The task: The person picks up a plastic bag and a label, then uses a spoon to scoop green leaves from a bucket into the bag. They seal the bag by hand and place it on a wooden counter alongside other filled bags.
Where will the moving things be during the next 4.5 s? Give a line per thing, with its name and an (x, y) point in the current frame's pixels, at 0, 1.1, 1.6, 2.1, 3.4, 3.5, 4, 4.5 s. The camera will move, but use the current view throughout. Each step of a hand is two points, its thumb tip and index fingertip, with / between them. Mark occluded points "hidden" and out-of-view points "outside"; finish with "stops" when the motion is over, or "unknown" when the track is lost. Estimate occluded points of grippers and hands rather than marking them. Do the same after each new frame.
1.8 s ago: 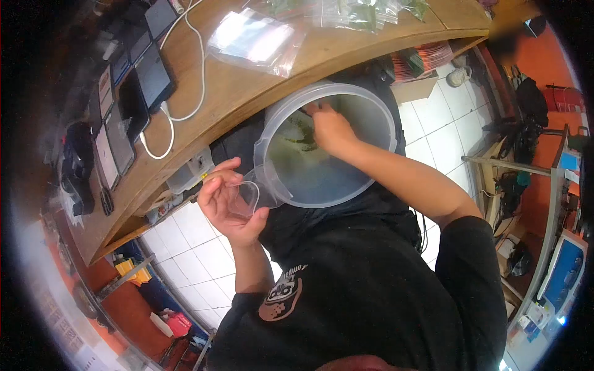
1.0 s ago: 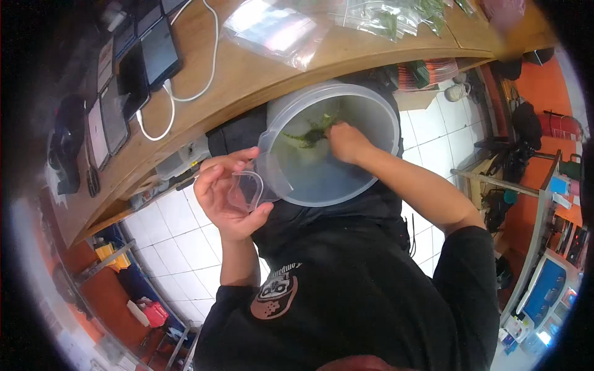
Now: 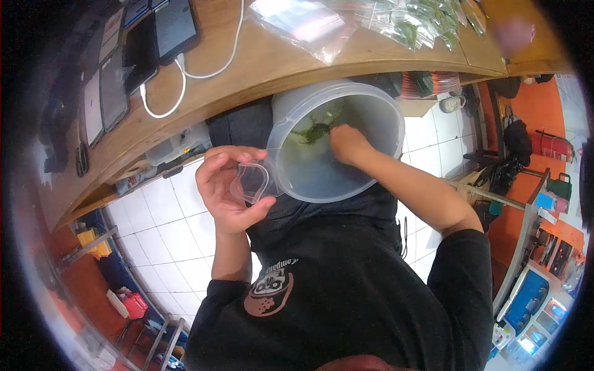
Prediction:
black measuring spoon: (325, 128) (305, 117) (375, 148) (373, 154) (375, 132) (376, 130) (382, 129) (380, 125)
small clear zip bag: (258, 180) (286, 189) (331, 150) (341, 145) (354, 154) (355, 150) (360, 153) (351, 159)
left hand: (278, 199)/(224, 152) (298, 211)/(242, 157) (346, 155)/(330, 116) (352, 148)/(339, 109) (346, 157)/(350, 145) (342, 156)/(346, 146) (356, 170)/(362, 127) (356, 171)/(354, 137)
right hand: (338, 141)/(339, 141) (313, 124)/(307, 116) (392, 164)/(382, 160) (388, 175)/(380, 162) (365, 147)/(370, 152) (365, 146)/(370, 151) (369, 147)/(371, 151) (362, 151)/(362, 154)

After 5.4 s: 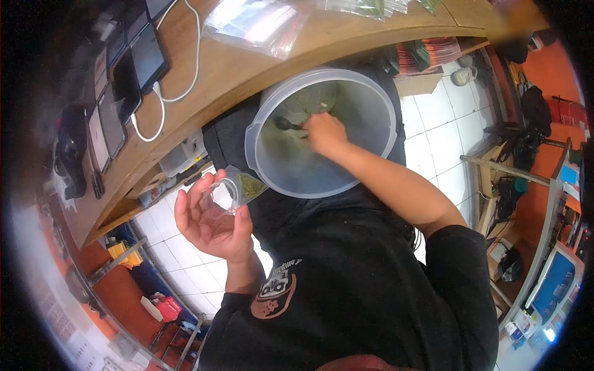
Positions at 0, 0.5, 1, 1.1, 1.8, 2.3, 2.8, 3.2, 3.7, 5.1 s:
black measuring spoon: (293, 126) (317, 123) (314, 119) (299, 122) (320, 120) (329, 108) (320, 123) (292, 132) (295, 107) (358, 134)
small clear zip bag: (236, 190) (242, 183) (238, 181) (241, 182) (246, 187) (239, 189) (231, 190) (227, 186) (257, 191) (318, 132)
left hand: (244, 202)/(174, 188) (258, 198)/(191, 177) (261, 195)/(197, 171) (265, 196)/(200, 172) (271, 200)/(206, 173) (265, 201)/(196, 176) (256, 202)/(188, 181) (242, 204)/(177, 186) (265, 207)/(200, 182) (333, 135)/(311, 101)
right hand: (313, 129)/(305, 124) (331, 116)/(331, 116) (333, 120)/(332, 120) (314, 122)/(313, 121) (336, 125)/(336, 124) (342, 115)/(343, 115) (333, 131)/(335, 131) (300, 140)/(299, 140) (296, 104)/(288, 99) (377, 159)/(365, 138)

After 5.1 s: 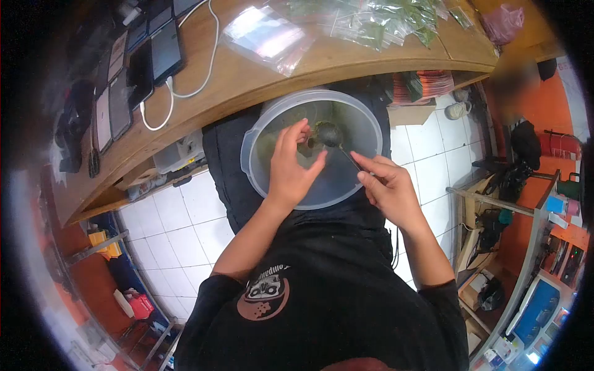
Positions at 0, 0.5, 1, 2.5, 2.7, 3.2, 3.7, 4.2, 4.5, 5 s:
black measuring spoon: (345, 152) (326, 158) (307, 165) stops
small clear zip bag: (309, 146) (313, 151) (321, 161) (339, 76) hidden hidden hidden hidden hidden hidden
stack of empty clear zip bags: (266, 38) (266, 38) (266, 38) (266, 38) (266, 38) (271, 36) (272, 36) (271, 39) (268, 34) (260, 27)
left hand: (322, 151)/(306, 117) (324, 160)/(304, 137) (304, 152)/(295, 135) (287, 155)/(275, 114) (264, 122)/(261, 95) (263, 38)/(260, 29) (248, 21)/(243, 30) (265, 42)/(259, 26) (281, 55)/(270, 29) (262, 45)/(265, 34)
right hand: (360, 176)/(351, 156) (334, 172)/(333, 147) (339, 146)/(337, 140) (386, 70)/(381, 58) (426, 52)/(416, 41) (411, 93)/(406, 84) (402, 99)/(397, 92) (398, 106)/(394, 99) (398, 108)/(393, 102) unknown

